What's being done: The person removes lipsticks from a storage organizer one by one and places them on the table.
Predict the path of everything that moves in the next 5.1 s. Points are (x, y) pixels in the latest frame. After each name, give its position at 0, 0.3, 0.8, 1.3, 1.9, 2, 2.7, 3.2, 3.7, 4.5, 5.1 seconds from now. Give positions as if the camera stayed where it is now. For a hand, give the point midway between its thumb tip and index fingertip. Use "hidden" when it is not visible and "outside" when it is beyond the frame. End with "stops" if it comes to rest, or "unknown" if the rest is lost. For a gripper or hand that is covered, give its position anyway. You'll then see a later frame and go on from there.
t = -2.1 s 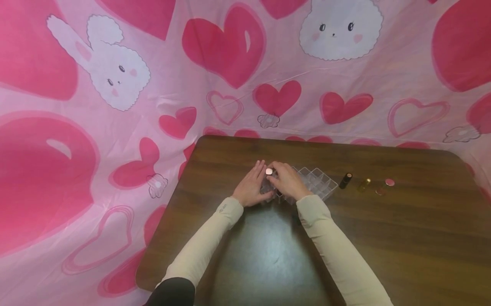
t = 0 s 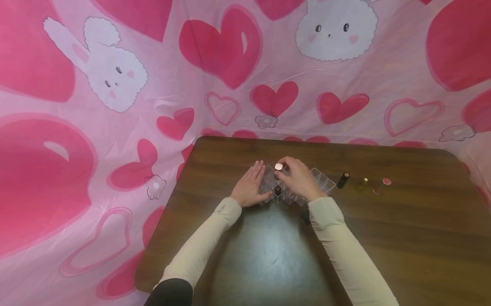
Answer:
brown lipstick with pale pink top: (278, 169) (281, 170) (287, 170) (295, 172) (304, 176) (305, 176) (315, 178) (326, 179) (338, 180) (346, 184) (348, 189)
right hand: (277, 170) (280, 171) (287, 171) (295, 173) (305, 177) (306, 177) (316, 181) (328, 180) (340, 181) (349, 185) (351, 190)

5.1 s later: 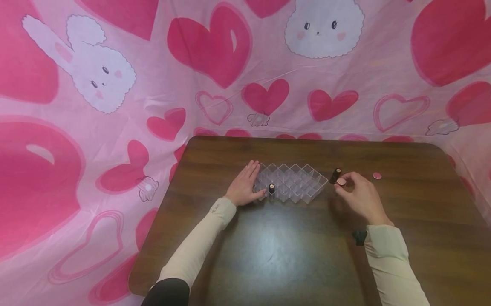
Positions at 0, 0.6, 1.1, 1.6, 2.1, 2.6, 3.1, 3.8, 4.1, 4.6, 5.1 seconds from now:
brown lipstick with pale pink top: (339, 184) (339, 187) (339, 189) (338, 191) (338, 192) (338, 194) stops
right hand: (343, 185) (342, 187) (342, 190) (341, 192) stops

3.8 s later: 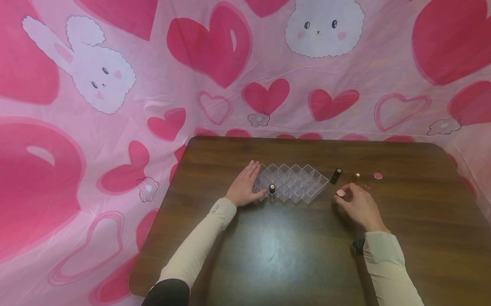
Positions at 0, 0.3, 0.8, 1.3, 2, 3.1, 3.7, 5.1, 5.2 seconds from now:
right hand: (341, 196) (342, 197) (342, 198) (342, 195) (341, 189) (310, 185) (288, 188) (270, 189) (270, 190)

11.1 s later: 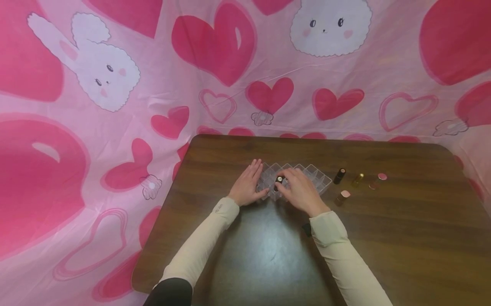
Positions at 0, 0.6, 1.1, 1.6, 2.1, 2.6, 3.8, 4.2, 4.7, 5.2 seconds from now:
black lipstick with gold-dotted top: (278, 183) (282, 181) (285, 182) (288, 181) (293, 181) (298, 180) (308, 177) (313, 176) (321, 176) (330, 175)
right hand: (277, 181) (280, 180) (284, 180) (288, 180) (292, 179) (298, 178) (310, 176) (316, 175) (323, 174) (333, 173)

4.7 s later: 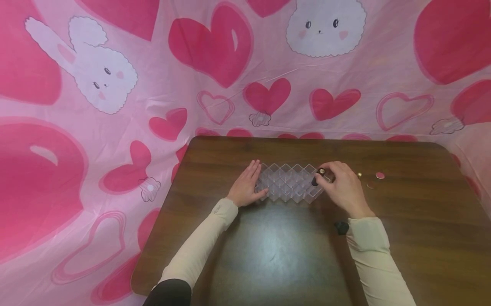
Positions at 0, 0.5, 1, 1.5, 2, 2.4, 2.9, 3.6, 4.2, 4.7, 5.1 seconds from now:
black lipstick with gold-dotted top: (318, 176) (327, 174) (335, 174) (342, 175) (352, 177) (356, 179) (361, 181) (364, 185) (363, 190) (363, 193) (362, 195)
right hand: (321, 174) (330, 172) (339, 171) (347, 173) (357, 174) (362, 175) (368, 178) (370, 182) (368, 187) (368, 191) (368, 192)

